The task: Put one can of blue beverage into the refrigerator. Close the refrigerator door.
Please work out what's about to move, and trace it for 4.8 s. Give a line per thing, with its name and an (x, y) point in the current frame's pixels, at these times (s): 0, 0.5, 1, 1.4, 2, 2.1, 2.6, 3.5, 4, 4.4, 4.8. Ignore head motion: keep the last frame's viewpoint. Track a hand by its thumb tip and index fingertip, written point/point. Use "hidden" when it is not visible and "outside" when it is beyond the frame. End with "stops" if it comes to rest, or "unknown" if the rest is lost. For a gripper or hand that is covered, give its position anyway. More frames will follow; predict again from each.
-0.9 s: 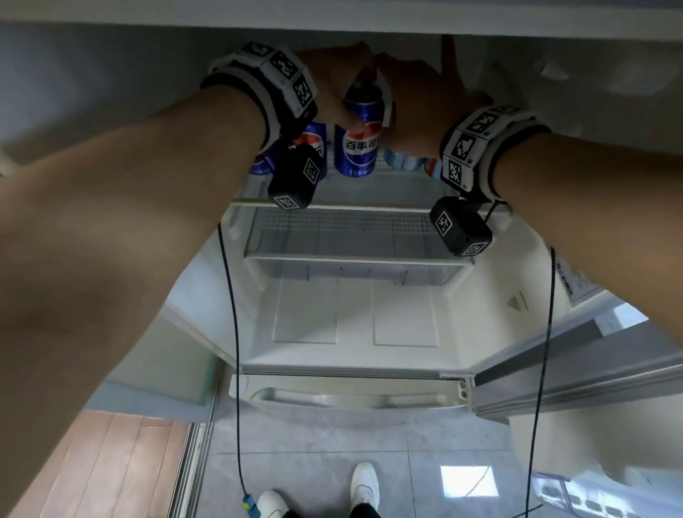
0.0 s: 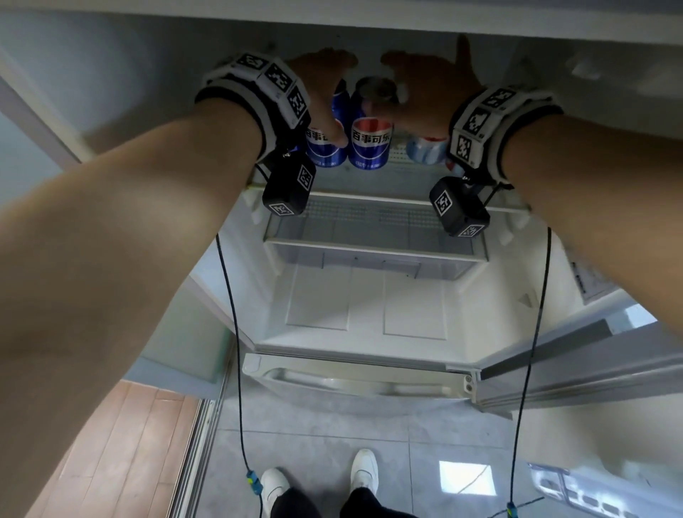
gray refrigerator door: (608, 433) (608, 433) (608, 433) (608, 433) (608, 433) (608, 433) (608, 433) (608, 433) (608, 433) (608, 433) outside
left hand: (342, 136)/(345, 59) (458, 127)/(443, 86) (440, 118)/(423, 96) (445, 96)/(418, 89) (441, 103)/(419, 96) (440, 106)/(422, 77) (387, 137)/(397, 123) outside unknown
right hand: (364, 100)/(388, 59) (473, 106)/(477, 97) (474, 93)/(481, 94) (471, 90)/(480, 83) (471, 96)/(484, 85) (464, 99)/(480, 85) (488, 104)/(475, 102) outside unknown

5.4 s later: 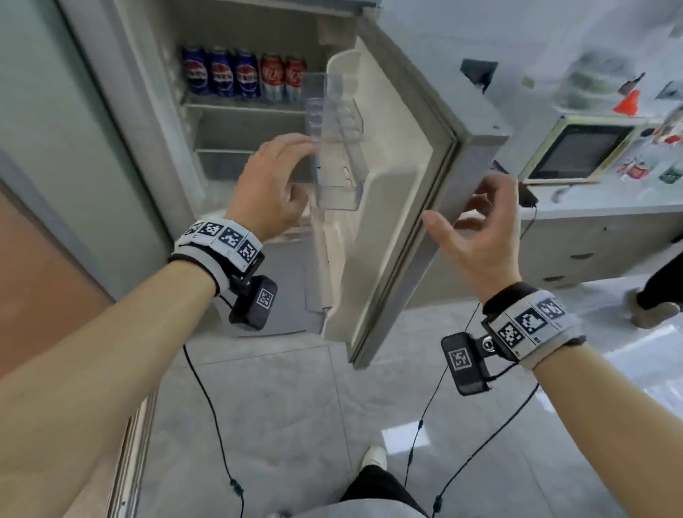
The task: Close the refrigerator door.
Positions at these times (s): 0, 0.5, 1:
gray refrigerator door: (390, 192) (291, 155) (283, 136)
left hand: (301, 188)/(317, 152) (175, 163)/(127, 113) (130, 93)/(107, 65)
right hand: (431, 209)/(472, 185) (224, 175)/(215, 158) (212, 128)/(196, 111)

